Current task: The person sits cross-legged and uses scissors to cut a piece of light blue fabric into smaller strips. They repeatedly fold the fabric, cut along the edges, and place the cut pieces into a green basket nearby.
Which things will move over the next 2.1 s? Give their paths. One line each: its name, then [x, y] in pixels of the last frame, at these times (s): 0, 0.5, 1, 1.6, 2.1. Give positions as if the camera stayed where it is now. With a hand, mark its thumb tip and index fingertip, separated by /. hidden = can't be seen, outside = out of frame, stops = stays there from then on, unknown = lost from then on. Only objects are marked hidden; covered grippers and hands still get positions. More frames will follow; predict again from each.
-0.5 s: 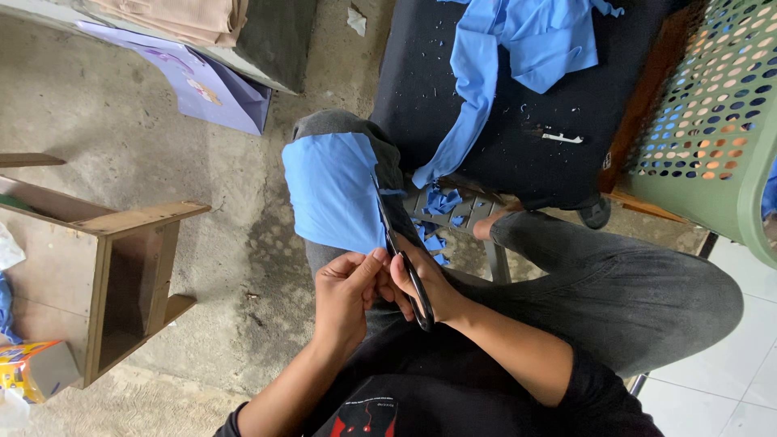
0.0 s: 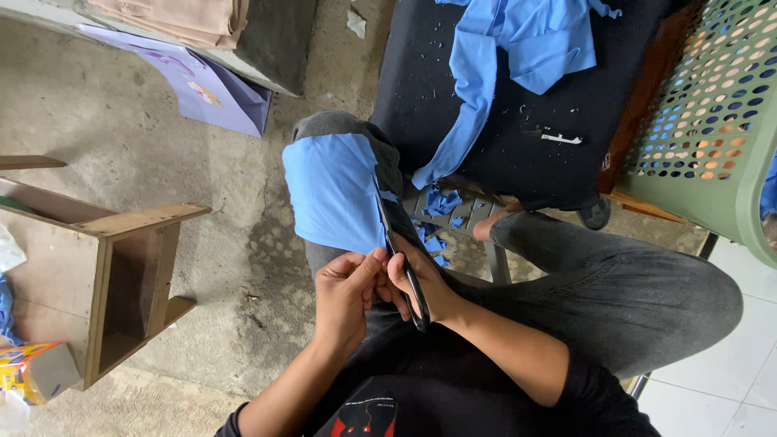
right hand: [390, 248]/[374, 268] [387, 247]/[367, 253] [383, 251]/[368, 254] [396, 241]/[366, 224] [391, 236]/[366, 214]

